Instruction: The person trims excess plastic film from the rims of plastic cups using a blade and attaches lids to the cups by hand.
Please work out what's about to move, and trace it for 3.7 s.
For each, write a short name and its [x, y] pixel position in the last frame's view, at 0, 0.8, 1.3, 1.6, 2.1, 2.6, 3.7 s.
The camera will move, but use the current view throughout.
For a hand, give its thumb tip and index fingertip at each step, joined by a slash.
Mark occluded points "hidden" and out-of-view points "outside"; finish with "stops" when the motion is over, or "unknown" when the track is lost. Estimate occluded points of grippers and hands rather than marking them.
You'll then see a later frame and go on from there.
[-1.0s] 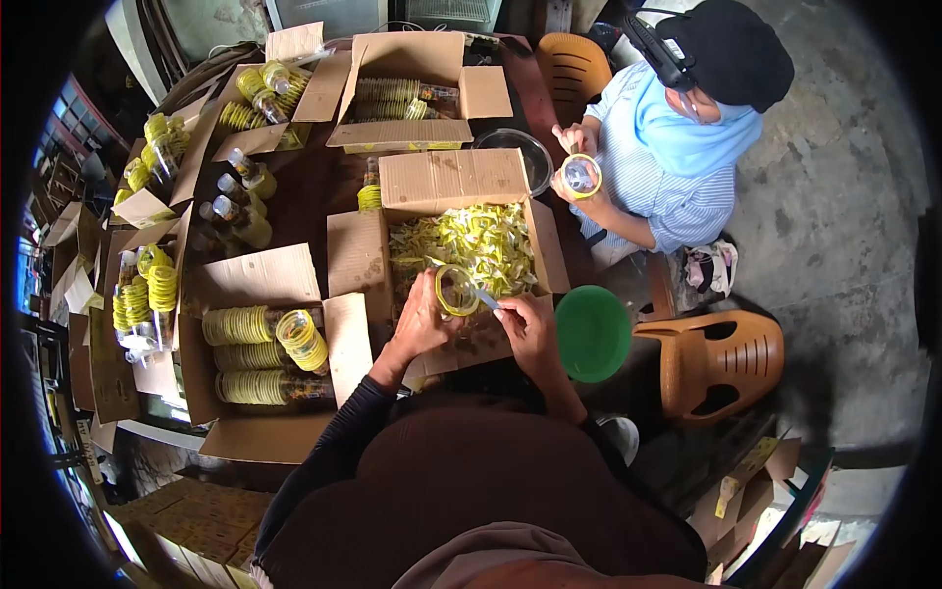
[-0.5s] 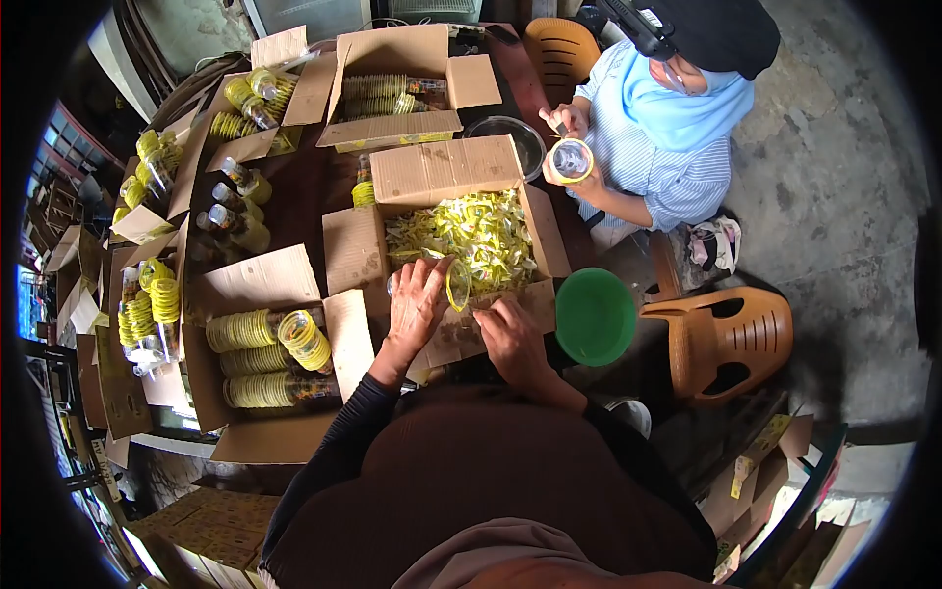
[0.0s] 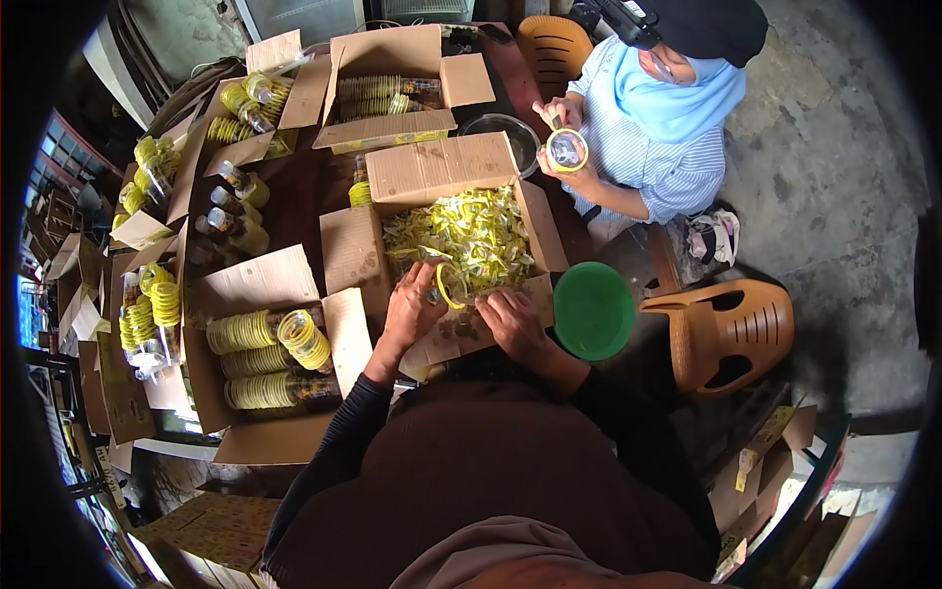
clear plastic cup: [446, 284] [448, 278] [460, 335] [474, 332] [472, 320] [474, 326] [473, 316]
small metal blade: [473, 300] [484, 279] [490, 278] hidden hidden hidden hidden
left hand: [442, 303]/[440, 260] [467, 298]/[436, 258] [458, 294]/[453, 292] [457, 294]/[450, 293] [464, 301]/[457, 299] stops
right hand: [487, 316]/[482, 303] [489, 297]/[495, 291] [493, 294]/[498, 287] [488, 303]/[490, 297] stops

